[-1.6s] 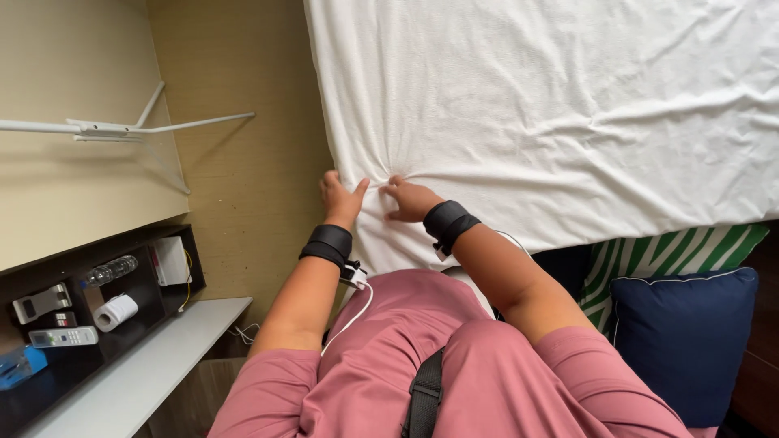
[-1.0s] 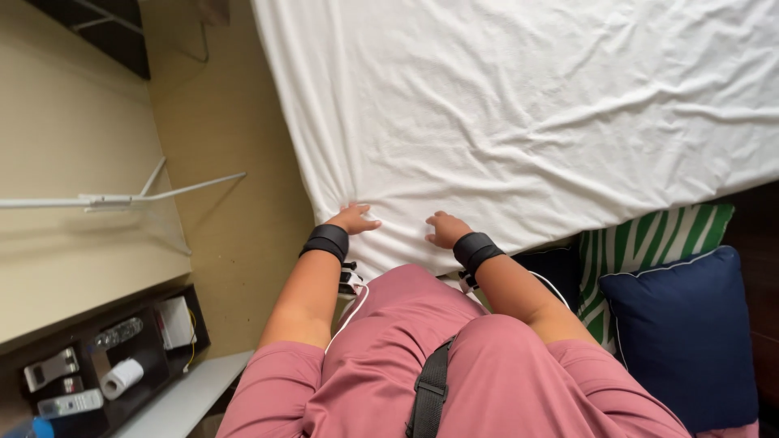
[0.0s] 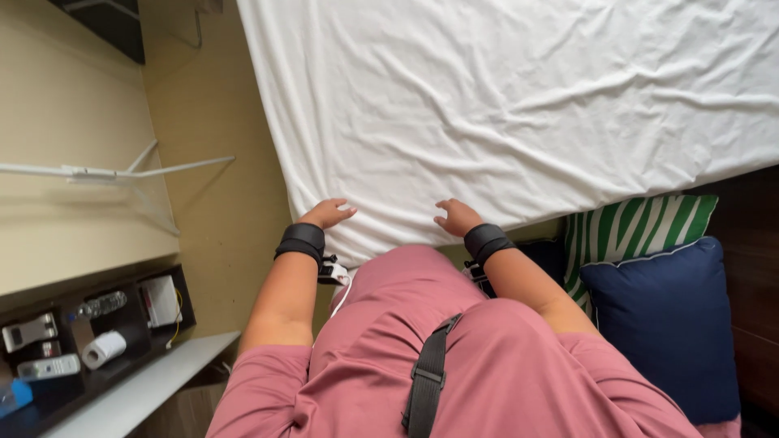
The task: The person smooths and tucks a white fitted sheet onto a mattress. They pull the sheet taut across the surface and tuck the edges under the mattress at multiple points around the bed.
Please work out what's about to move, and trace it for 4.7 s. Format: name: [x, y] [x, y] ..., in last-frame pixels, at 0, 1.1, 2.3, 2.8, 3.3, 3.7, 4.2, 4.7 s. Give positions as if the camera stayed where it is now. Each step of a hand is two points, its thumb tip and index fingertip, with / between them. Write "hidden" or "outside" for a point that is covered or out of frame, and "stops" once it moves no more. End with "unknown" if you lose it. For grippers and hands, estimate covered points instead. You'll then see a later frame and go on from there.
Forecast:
white fitted sheet: [487, 103] [433, 164] [397, 205] [393, 210] [407, 197] [404, 198] [397, 202] [397, 207]
left hand: [355, 210]/[343, 200] [298, 240]/[297, 234] [296, 272]/[287, 269] [301, 247]/[296, 249] [307, 256]/[297, 257] [313, 254]/[309, 256] [304, 244]/[312, 239] [295, 242]/[302, 239]
right hand: [436, 223]/[438, 208] [373, 257]/[374, 253] [310, 269]/[311, 241] [300, 291]/[297, 271] [324, 264]/[326, 239] [330, 256]/[332, 250] [316, 260]/[313, 256] [305, 269]/[306, 265]

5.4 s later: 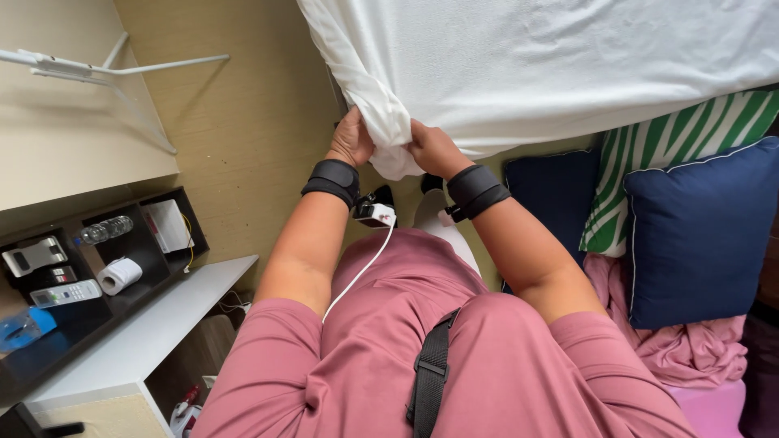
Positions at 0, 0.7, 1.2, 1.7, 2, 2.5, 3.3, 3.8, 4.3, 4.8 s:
white fitted sheet: [511, 67] [504, 75] [499, 81] [508, 82] [504, 78] [485, 82] [509, 80] [494, 78] [492, 74] [498, 79]
left hand: [367, 99]/[386, 98] [358, 123]/[373, 127] [377, 207]/[368, 206] [367, 144]/[365, 140] [385, 161]/[388, 149] [333, 186]/[335, 188] [371, 159]/[362, 160] [375, 158]/[359, 138] [399, 144]/[392, 130] [424, 144]/[414, 128]
right hand: [402, 146]/[399, 128] [413, 145]/[412, 132] [426, 137]/[424, 120] [435, 144]/[431, 133] [423, 164]/[437, 168] [417, 181]/[421, 176] [430, 177]/[426, 176] [459, 154]/[465, 143] [463, 162]/[465, 139] [506, 148]/[506, 145]

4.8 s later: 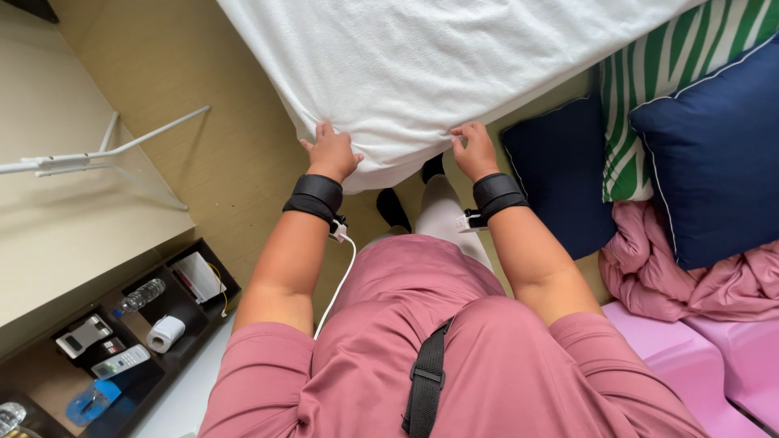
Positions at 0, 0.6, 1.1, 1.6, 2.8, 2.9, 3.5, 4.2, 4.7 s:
white fitted sheet: [426, 67] [425, 21] [437, 8] [466, 31] [475, 56] [472, 54] outside stops
left hand: [363, 158]/[351, 143] [466, 142]/[459, 137] [465, 137]/[451, 129] [421, 117]/[426, 114] [451, 146]/[442, 145] [453, 159]/[440, 148] [424, 150]/[414, 153] [380, 212]/[356, 190] [336, 229]/[320, 207]
right hand: [454, 138]/[453, 133] [511, 118]/[512, 111] [521, 105]/[520, 79] [538, 103]/[533, 80] [520, 139]/[516, 125] [521, 139]/[517, 126] [540, 134]/[538, 119] [700, 201]/[695, 177] [636, 213]/[634, 191]

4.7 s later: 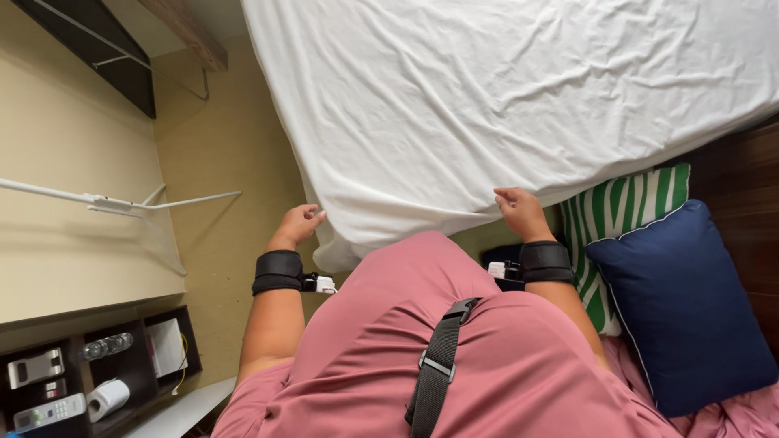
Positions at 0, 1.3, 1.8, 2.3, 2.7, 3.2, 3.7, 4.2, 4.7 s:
white fitted sheet: [481, 103] [481, 103] [481, 103] [340, 105] [348, 112] [343, 107] [335, 118] [305, 114] [302, 116]
left hand: [325, 214]/[316, 207] [285, 225]/[277, 220] [243, 222]/[239, 219] [241, 215]/[240, 213] [238, 212]/[238, 212] [250, 203]/[250, 204] [260, 197]/[262, 190] [222, 166]/[236, 167] [239, 185]/[254, 191]
right hand: [497, 197]/[496, 189] [380, 205]/[379, 200] [308, 204]/[309, 203] [262, 210]/[284, 203] [275, 209]/[290, 205] [278, 202]/[282, 203] [251, 183]/[259, 180] [247, 180]/[255, 178] [251, 174]/[258, 172]

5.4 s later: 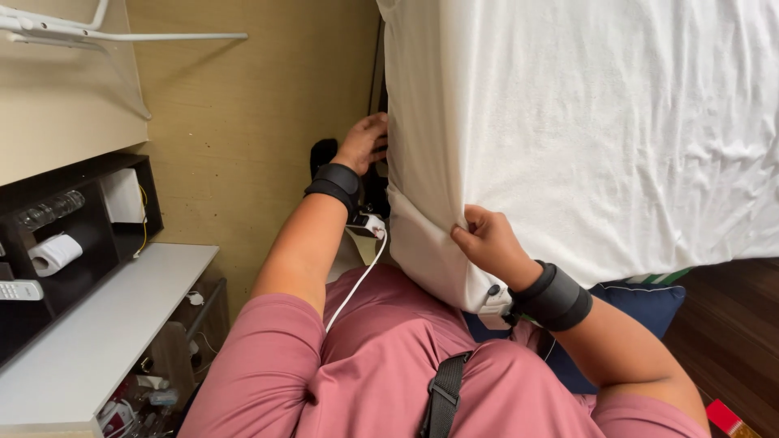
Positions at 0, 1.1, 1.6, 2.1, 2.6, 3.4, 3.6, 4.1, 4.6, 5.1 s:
white fitted sheet: [572, 140] [564, 117] [551, 115] [578, 144] [610, 178] [675, 94] [671, 66] [659, 37] [657, 50] [654, 82]
left hand: [381, 111]/[383, 115] [357, 116]/[351, 110] [376, 135]/[374, 132] [406, 185]/[394, 174] [416, 185]/[394, 181] [408, 83]/[379, 60] [403, 57]/[377, 55] [396, 58]/[376, 42] [419, 45]/[401, 29] [421, 68]/[395, 47]
right hand: [456, 230]/[474, 237] [428, 197]/[443, 201] [405, 172]/[413, 175] [419, 200]/[417, 176] [495, 243]/[495, 225] [510, 199]/[520, 175] [503, 193]/[513, 169] [487, 189]/[501, 177] [485, 190]/[503, 174] [485, 198]/[494, 183]

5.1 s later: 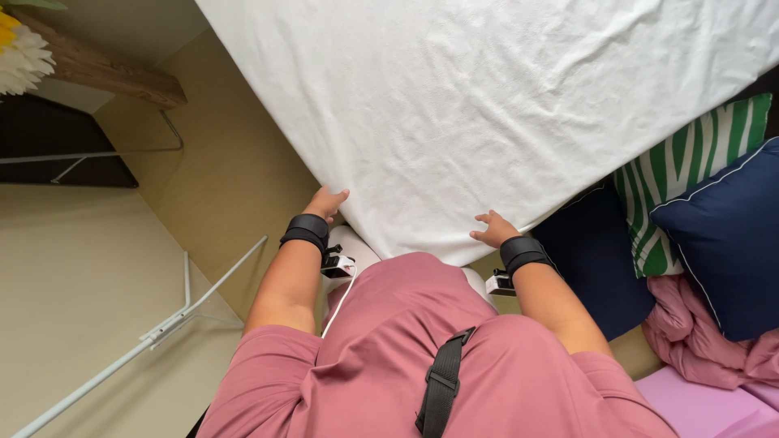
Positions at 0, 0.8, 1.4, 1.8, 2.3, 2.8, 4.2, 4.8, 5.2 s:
white fitted sheet: [469, 103] [516, 130] [559, 127] [559, 127] [559, 127] [559, 127] [559, 127] [508, 147] [490, 155]
left hand: [349, 191]/[333, 188] [392, 219]/[384, 221] [418, 209]/[412, 207] [406, 208]/[398, 205] [457, 203]/[441, 199] [546, 199]/[527, 196] [439, 255]/[429, 252] [444, 242]/[446, 249] [442, 237]/[443, 240]
right hand: [471, 236]/[477, 217] [517, 239]/[518, 230] [576, 231]/[565, 220] [629, 193]/[613, 186] outside outside [530, 241]/[525, 238] [484, 233]/[495, 245] [477, 214]/[474, 222]

